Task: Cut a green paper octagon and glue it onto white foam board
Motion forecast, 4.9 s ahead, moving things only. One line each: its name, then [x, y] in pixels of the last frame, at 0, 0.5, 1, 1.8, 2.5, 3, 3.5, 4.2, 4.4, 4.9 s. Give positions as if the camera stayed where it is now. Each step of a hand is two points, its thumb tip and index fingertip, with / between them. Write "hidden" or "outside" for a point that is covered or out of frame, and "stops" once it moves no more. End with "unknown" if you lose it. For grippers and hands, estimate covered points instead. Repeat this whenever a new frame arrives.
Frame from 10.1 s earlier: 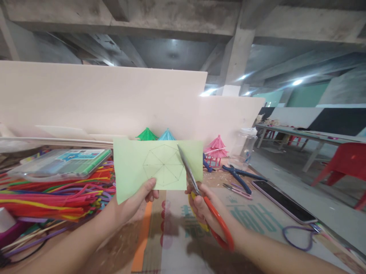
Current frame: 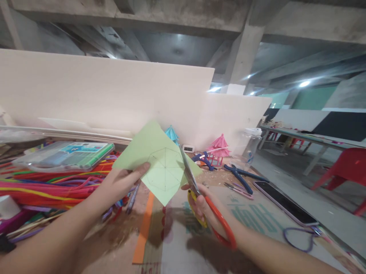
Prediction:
light green paper sheet with octagon outline: [156, 160] [156, 160] [156, 160] hidden hidden [153, 158] [148, 153] [157, 154] stops
scissors with red and yellow handles: [201, 198] [201, 198] [201, 199] [201, 199] [200, 199] [200, 200] [196, 206] [199, 205] stops
right hand: [196, 196]/[182, 192] [196, 196]/[182, 193] [195, 195]/[182, 192] [194, 195]/[182, 193] [193, 196]/[182, 193] [191, 196]/[182, 193] [193, 205]/[178, 201] [194, 203]/[180, 198] stops

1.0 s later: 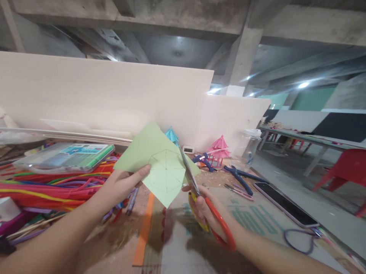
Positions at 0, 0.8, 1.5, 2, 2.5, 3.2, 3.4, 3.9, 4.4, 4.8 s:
light green paper sheet with octagon outline: [156, 161] hidden hidden [154, 159] [149, 155] [157, 155] [156, 154] [158, 156] stops
scissors with red and yellow handles: [202, 200] [201, 201] [200, 201] [200, 202] [197, 207] [200, 206] stops
right hand: [196, 197]/[182, 194] [194, 196]/[182, 194] [194, 197]/[182, 195] [192, 198]/[182, 194] [193, 207]/[179, 202] [195, 205]/[180, 199] stops

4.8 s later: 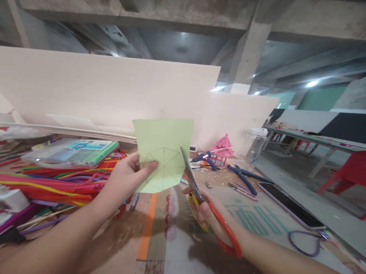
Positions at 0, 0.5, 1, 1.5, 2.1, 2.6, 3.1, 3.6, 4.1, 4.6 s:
left hand: [164, 161]/[160, 157] [164, 162]/[159, 158] [164, 161]/[158, 155] [163, 161]/[158, 156] [164, 161]/[158, 156] [164, 161]/[159, 156] [163, 161]/[158, 155] [162, 161]/[158, 154] [165, 163]/[162, 164] [156, 154]/[156, 154]

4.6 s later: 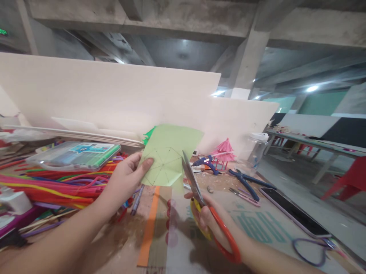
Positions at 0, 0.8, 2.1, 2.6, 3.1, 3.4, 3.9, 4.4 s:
light green paper sheet with octagon outline: [169, 155] [175, 158] [187, 148] stops
scissors with red and yellow handles: [205, 207] [206, 208] [210, 193] [208, 190] [208, 192] stops
left hand: [159, 158]/[158, 158] [161, 165]/[156, 173] [174, 149]/[168, 156] [174, 152]/[167, 159] [173, 154]/[168, 160] [174, 154]/[168, 160] stops
right hand: [200, 206]/[185, 199] [202, 208]/[185, 200] [206, 190]/[191, 188] [204, 188]/[193, 187] [204, 190]/[192, 189] stops

